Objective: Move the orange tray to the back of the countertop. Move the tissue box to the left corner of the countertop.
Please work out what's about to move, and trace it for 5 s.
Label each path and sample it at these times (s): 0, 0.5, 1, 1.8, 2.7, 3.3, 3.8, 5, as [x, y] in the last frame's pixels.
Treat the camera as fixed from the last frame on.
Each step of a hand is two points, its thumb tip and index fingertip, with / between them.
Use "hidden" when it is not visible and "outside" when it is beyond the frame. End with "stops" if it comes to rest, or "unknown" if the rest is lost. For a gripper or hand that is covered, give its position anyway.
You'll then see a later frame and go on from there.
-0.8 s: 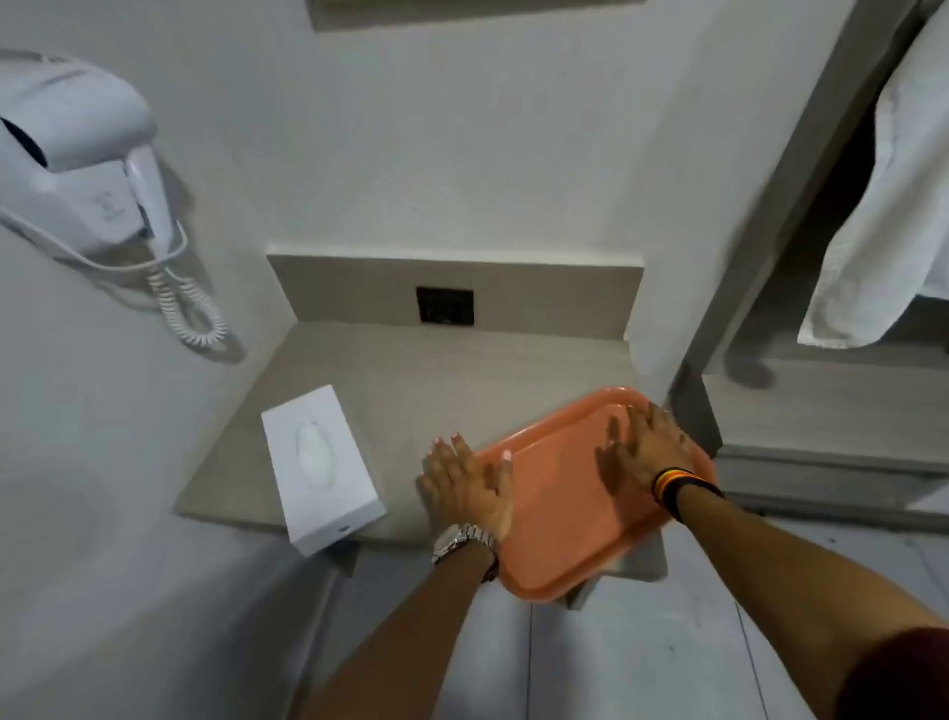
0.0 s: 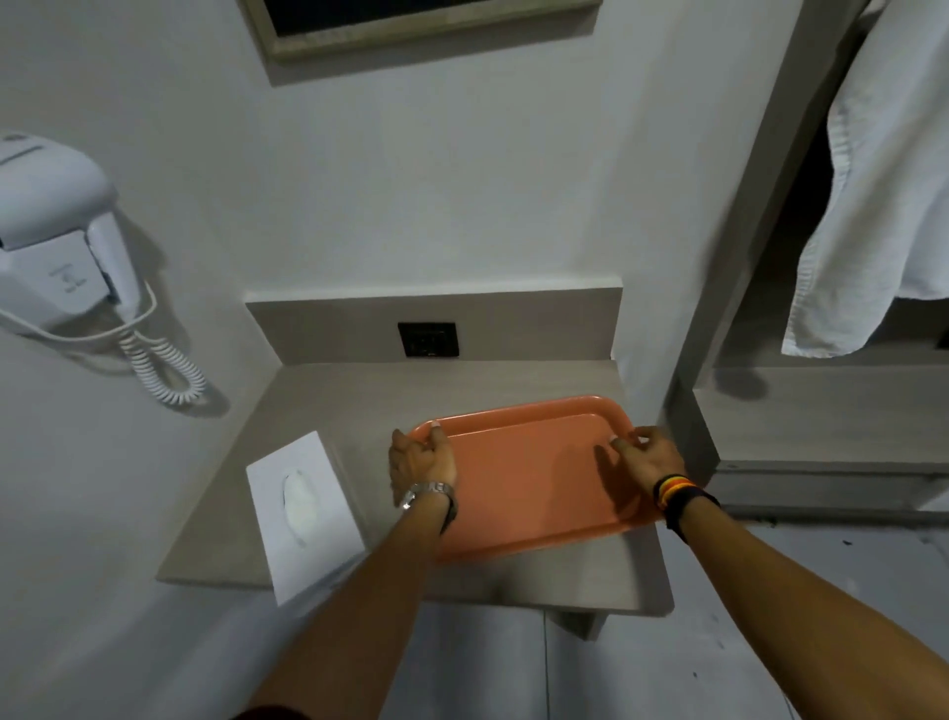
orange plastic tray: [531, 478] [474, 435] [470, 432] [466, 401] stops
white tissue box: [304, 514] [304, 514] [304, 514] [304, 514] [323, 515] [305, 430] [300, 427] [282, 400]
left hand: [432, 426]/[396, 432] [386, 377]/[370, 380] [421, 481]/[398, 450] [427, 469]/[407, 437] [266, 525]/[259, 523] [245, 419]/[241, 416] [270, 447]/[260, 421] [299, 473]/[270, 433]
right hand: [611, 437]/[631, 436] [548, 413]/[565, 413] [499, 508]/[519, 472] [492, 492]/[507, 453] [314, 509]/[344, 476] [281, 422]/[300, 411] [301, 448]/[321, 420] [334, 531]/[355, 486]

